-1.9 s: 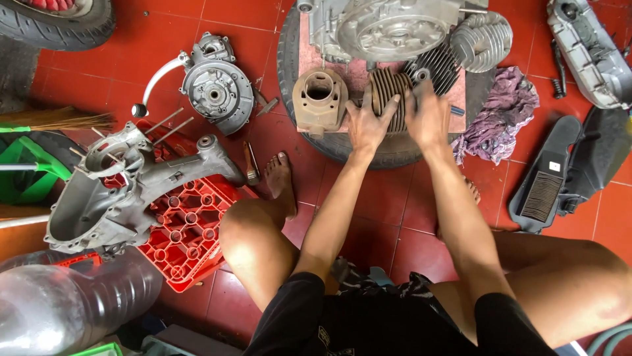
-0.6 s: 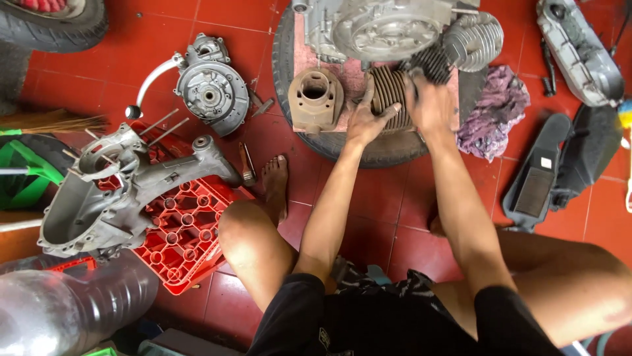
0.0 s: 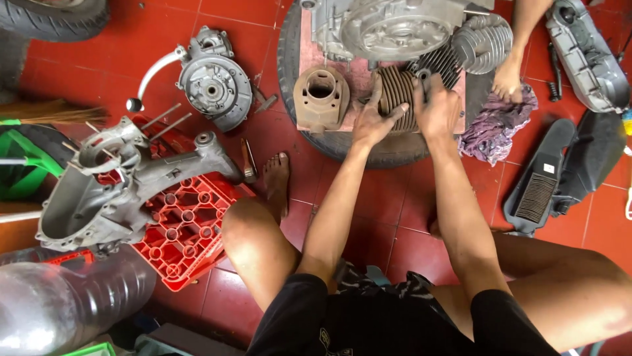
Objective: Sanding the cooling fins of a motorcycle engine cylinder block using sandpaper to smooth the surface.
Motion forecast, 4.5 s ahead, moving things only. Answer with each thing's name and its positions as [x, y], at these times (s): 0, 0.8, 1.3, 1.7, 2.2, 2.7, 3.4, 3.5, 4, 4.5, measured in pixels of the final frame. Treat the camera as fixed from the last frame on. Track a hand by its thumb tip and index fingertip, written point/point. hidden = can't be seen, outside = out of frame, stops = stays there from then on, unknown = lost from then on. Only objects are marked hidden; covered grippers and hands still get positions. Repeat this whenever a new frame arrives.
folded piece of sandpaper: [423, 86] [426, 91] [416, 110] [415, 82] [415, 86] [418, 90] [416, 101] [415, 120] [413, 83] [412, 89]
right hand: [415, 83]/[424, 94] [419, 86]/[425, 95] [412, 107]/[417, 116] [409, 83]/[414, 91] [408, 89]/[415, 100] [411, 95]/[419, 98] [403, 100]/[413, 101] [406, 116]/[416, 118] [404, 84]/[412, 88] [407, 88]/[412, 93]

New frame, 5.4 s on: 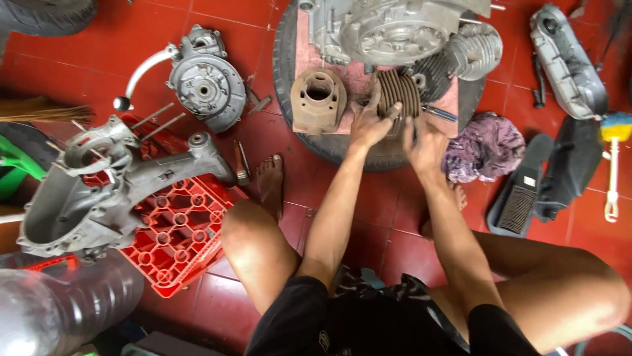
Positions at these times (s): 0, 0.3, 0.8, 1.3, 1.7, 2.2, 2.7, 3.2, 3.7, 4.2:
rusty finned cylinder block: [397, 98] [396, 96] [390, 101] [390, 102] [390, 97] [389, 99] [379, 95] [378, 92] [390, 97] [389, 98]
folded piece of sandpaper: [412, 123] [409, 112] [404, 134] [409, 111] [410, 107] [406, 127] [404, 97] [411, 121] [408, 115] [407, 120]
left hand: [398, 102]/[376, 78] [397, 102]/[375, 79] [395, 101]/[372, 79] [397, 99]/[373, 78] [400, 95]/[373, 75] [393, 95]/[369, 77] [389, 91]/[361, 74] [390, 93]/[356, 75] [403, 101]/[369, 79] [399, 104]/[367, 90]
right hand: [407, 113]/[413, 130] [405, 105]/[407, 121] [400, 142]/[406, 145] [403, 113]/[406, 117] [401, 108]/[405, 111] [401, 128]/[406, 133] [400, 101]/[406, 103] [406, 116]/[407, 118] [404, 114]/[407, 116] [402, 120]/[406, 120]

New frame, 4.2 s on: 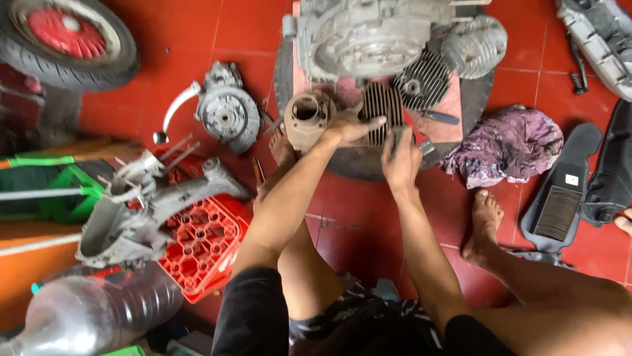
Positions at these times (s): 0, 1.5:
folded piece of sandpaper: [396, 134] [386, 145]
right hand: [390, 134]/[395, 135] [380, 148]/[388, 146]

